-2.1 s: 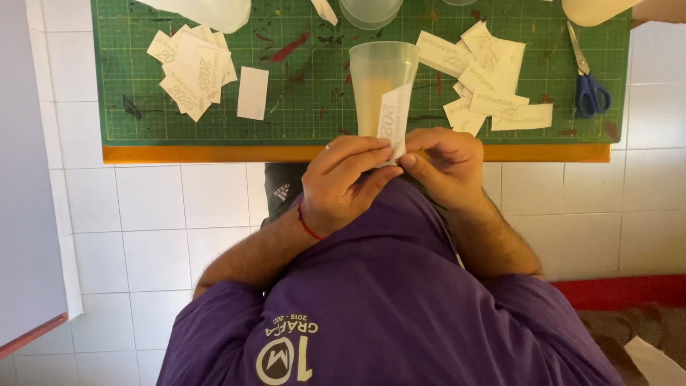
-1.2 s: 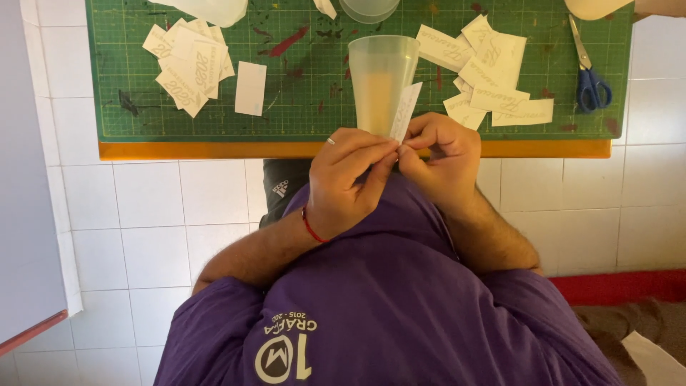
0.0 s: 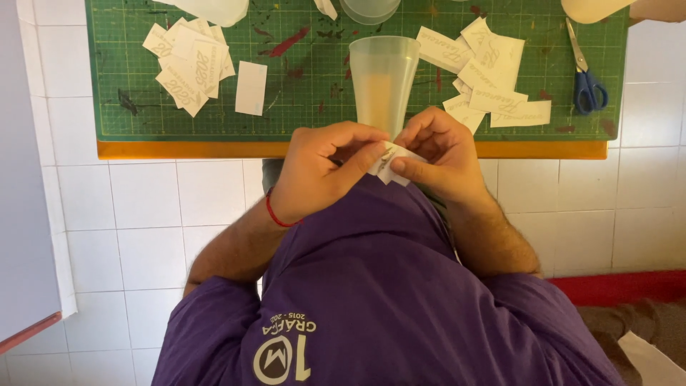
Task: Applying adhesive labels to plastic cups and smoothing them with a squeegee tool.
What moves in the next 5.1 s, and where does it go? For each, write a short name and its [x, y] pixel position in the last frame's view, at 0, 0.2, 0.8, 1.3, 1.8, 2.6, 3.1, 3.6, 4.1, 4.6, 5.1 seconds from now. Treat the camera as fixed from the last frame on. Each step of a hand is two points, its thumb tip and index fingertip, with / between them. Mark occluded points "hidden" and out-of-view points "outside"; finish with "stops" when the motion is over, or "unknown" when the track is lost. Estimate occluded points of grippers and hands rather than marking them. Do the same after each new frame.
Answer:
adhesive label with gold lettering: [392, 161] [384, 154] [389, 137] [394, 125] [392, 120] [391, 114] [390, 117] [387, 112] [385, 107] [323, 89] [340, 109]
white label backing paper: [398, 175] [395, 174] [391, 159] [391, 156] [391, 150] [389, 150] [391, 153] [388, 156] [387, 159] [419, 76] hidden
left hand: [380, 144]/[386, 138] [378, 137]/[383, 119] [384, 152]/[367, 108] [388, 140]/[383, 129] [387, 139]/[379, 112] [391, 141]/[377, 98] [391, 145]/[377, 101] [389, 141]/[373, 93] [392, 145]/[365, 82] [350, 144]/[297, 84] [347, 149]/[314, 85]
right hand: [390, 166]/[406, 139] [389, 163]/[410, 142] [387, 148]/[399, 136] [392, 143]/[399, 132] [383, 151]/[402, 119] [393, 151]/[412, 112] [394, 149]/[409, 113] [393, 150]/[412, 109] [391, 155]/[412, 107] [425, 68]/[437, 55] outside

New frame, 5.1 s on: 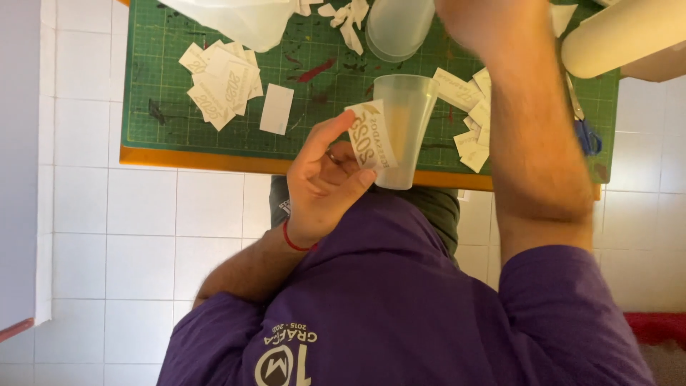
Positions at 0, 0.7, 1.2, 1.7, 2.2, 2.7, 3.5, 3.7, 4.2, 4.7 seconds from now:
adhesive label with gold lettering: [370, 135] [411, 159] [401, 173] [399, 171] [399, 172] [398, 171] [397, 171] [396, 170] [399, 177] [399, 197]
left hand: [373, 172]/[348, 112] [365, 182]/[384, 139] [381, 170]/[376, 174] [378, 166]/[374, 174] [377, 167]/[373, 175] [376, 168]/[372, 175] [378, 167]/[374, 174] [378, 166]/[374, 170] [384, 173]/[379, 151] [390, 192]/[393, 150]
right hand: [436, 43]/[436, 13] [437, 155]/[446, 151] [417, 176]/[433, 157] [419, 175]/[439, 152] [418, 176]/[438, 155] [418, 174]/[437, 156] [413, 173]/[432, 155] [411, 172]/[429, 154] [412, 174]/[421, 148] [428, 174]/[425, 159]

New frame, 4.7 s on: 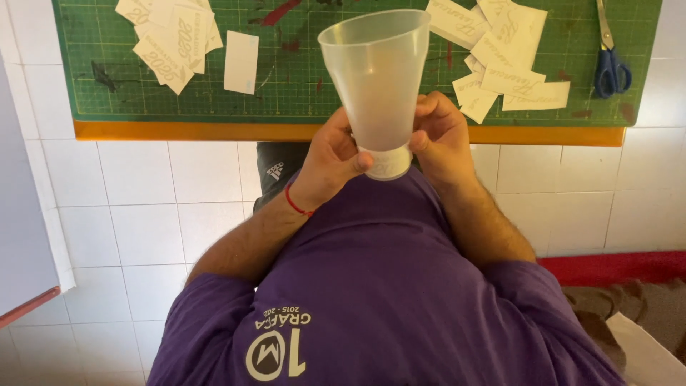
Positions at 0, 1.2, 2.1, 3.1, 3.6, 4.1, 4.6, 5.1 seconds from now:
translucent plastic cup: [379, 92] [343, 105] [316, 49] [331, 46] [312, 50] [313, 49] [315, 53] [307, 50]
adhesive label with gold lettering: [386, 162] [389, 158] [346, 104] [354, 101] [345, 101] [351, 99] stops
yellow squeegee with black edge: [384, 78] [384, 78] [392, 131] [379, 135] [367, 107] [371, 116] [367, 106] [360, 131]
left hand: [373, 159]/[376, 108] [370, 182]/[368, 112] [332, 80]/[340, 39] [322, 71]/[319, 29] [323, 73]/[307, 31] [329, 74]/[305, 42] [309, 83]/[286, 46] [298, 91]/[282, 40]
right hand: [418, 134]/[416, 115] [372, 183]/[389, 117] [400, 133]/[388, 117] [386, 126]/[374, 115] [378, 109]/[358, 107] [367, 126]/[354, 125] [353, 115]/[345, 121] [350, 139]/[350, 142]

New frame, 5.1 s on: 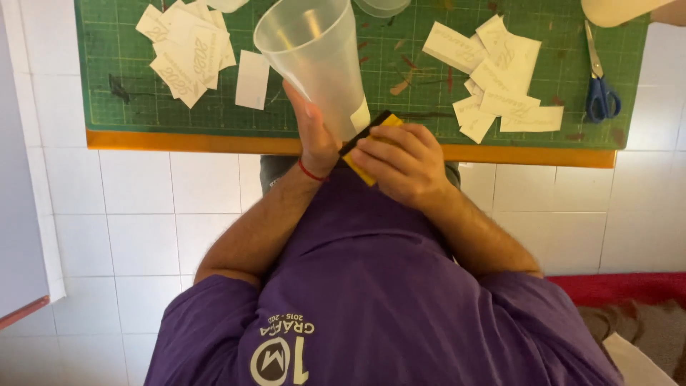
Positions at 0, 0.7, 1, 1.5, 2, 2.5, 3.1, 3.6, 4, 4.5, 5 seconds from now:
translucent plastic cup: [319, 69] [323, 72] [316, 69] [321, 69] [330, 70] [331, 68] [353, 83] [375, 94] [377, 96] [360, 84] [345, 72]
adhesive label with gold lettering: [360, 117] [351, 130] [348, 119] [357, 118] [364, 117] [367, 120] [373, 141] [378, 160] [377, 161] [371, 143] [362, 133]
yellow squeegee with black edge: [371, 147] [378, 112] [376, 126] [383, 127] [386, 130] [387, 143] [402, 148] [441, 119] [425, 144] [413, 143] [423, 94]
left hand: [310, 106]/[296, 58] [327, 96]/[340, 63] [324, 94]/[335, 65] [340, 98]/[312, 52] [344, 102]/[313, 57] [347, 104]/[304, 56] [388, 143]/[357, 72] [376, 130]/[386, 101] [373, 116]/[395, 101] [349, 103]/[384, 94] [337, 95]/[366, 69]
right hand: [358, 154]/[358, 157] [380, 116]/[369, 117] [379, 137]/[363, 135] [377, 141]/[360, 136] [373, 146]/[361, 144] [382, 153]/[367, 154] [371, 158]/[386, 145] [416, 132]/[434, 121] [397, 150]/[417, 137] [393, 157]/[389, 156] [417, 112]/[405, 104]

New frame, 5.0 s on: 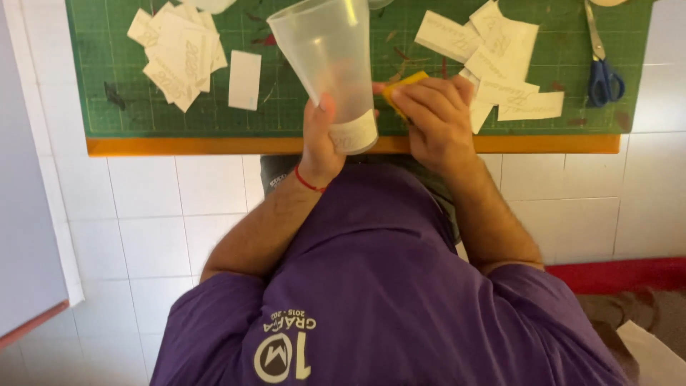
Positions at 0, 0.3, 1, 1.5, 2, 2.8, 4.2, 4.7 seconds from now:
translucent plastic cup: [333, 73] [346, 71] [459, 75] [462, 88] [468, 94] [485, 93] [492, 77] [494, 75]
adhesive label with gold lettering: [354, 133] [362, 135] [415, 157] [420, 171] [426, 179] [433, 174] [429, 152] [417, 147]
yellow squeegee with black edge: [407, 92] [409, 73] [404, 93] stops
left hand: [326, 97]/[355, 68] [321, 97]/[346, 53] [403, 148]/[400, 137] [406, 152]/[402, 156] [408, 153]/[404, 155] [406, 172]/[417, 170] [417, 162]/[425, 152] [434, 160]/[431, 153]
right hand: [406, 109]/[394, 102] [399, 110]/[385, 81] [459, 142]/[416, 63] [451, 152]/[450, 65] [449, 156]/[461, 64] [471, 142]/[470, 76] [491, 122]/[517, 61] [474, 134]/[529, 59]

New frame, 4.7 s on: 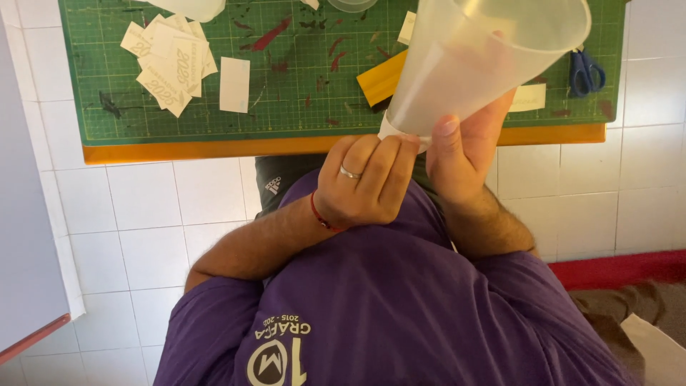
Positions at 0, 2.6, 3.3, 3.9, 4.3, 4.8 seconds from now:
translucent plastic cup: [469, 62] [463, 62] [409, 80] [371, 87] [368, 85] [364, 83]
yellow squeegee with black edge: [386, 80] [386, 80] [341, 100] [362, 95] stops
left hand: [413, 146]/[411, 139] outside [366, 129]/[343, 103] [340, 113]/[337, 80] [363, 149]/[338, 87] [373, 166]/[338, 93]
right hand: [454, 120]/[503, 46] [497, 84]/[446, 55] [404, 116]/[418, 66] [371, 115]/[385, 78] [374, 112]/[391, 71] [385, 99]/[398, 57]

